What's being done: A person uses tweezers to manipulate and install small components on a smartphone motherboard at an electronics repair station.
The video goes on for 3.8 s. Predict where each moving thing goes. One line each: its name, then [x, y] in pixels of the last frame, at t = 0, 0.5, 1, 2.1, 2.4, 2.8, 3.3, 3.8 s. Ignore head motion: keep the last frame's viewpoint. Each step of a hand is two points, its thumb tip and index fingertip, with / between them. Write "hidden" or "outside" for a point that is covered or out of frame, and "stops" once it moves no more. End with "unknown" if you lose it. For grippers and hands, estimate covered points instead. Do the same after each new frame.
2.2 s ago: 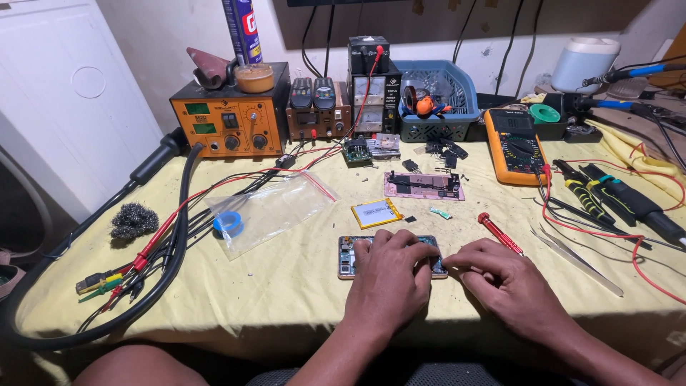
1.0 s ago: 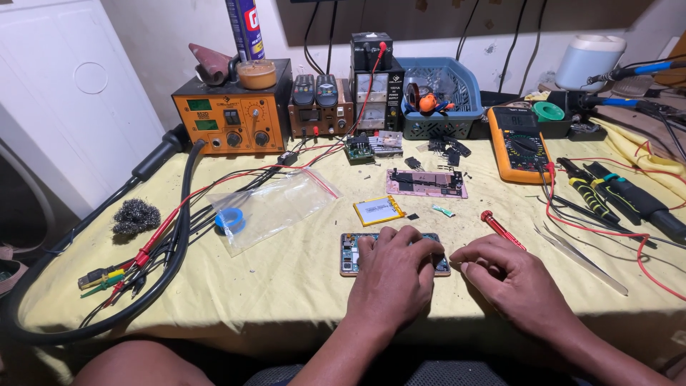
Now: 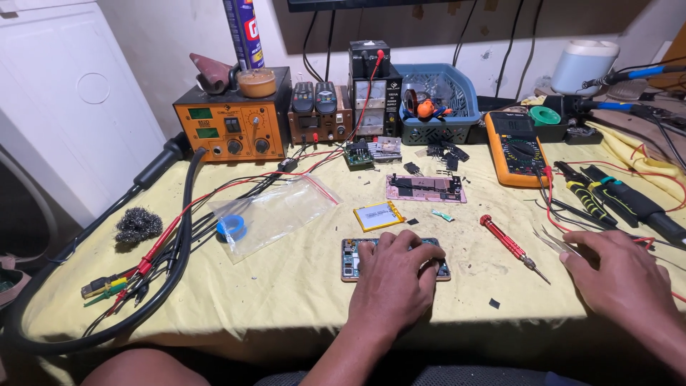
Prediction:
curved metal tweezers: [568, 252] [552, 246] [488, 272] [479, 276] stops
right hand: [565, 251]/[567, 241] [545, 232]/[534, 217] [481, 270]/[465, 265] [473, 273]/[460, 284] [473, 275]/[460, 280] [472, 273]/[456, 280] [473, 275]/[458, 280] [476, 276]/[462, 277]

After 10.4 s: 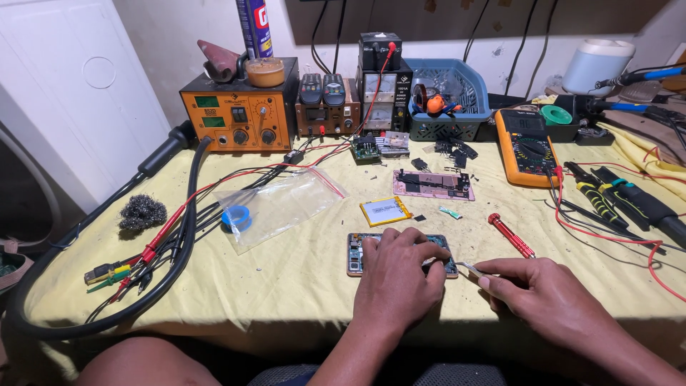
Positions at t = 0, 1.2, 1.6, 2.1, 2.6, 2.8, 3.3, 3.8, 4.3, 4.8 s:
curved metal tweezers: [488, 280] [487, 279] [488, 280] [489, 279] [496, 255] [481, 246] [473, 245] stops
right hand: [484, 279]/[469, 277] [483, 279]/[468, 278] [484, 280]/[471, 276] [485, 278]/[469, 278] [473, 263]/[482, 260] [458, 259]/[481, 259] [458, 262]/[483, 259] [456, 261]/[481, 260] stops

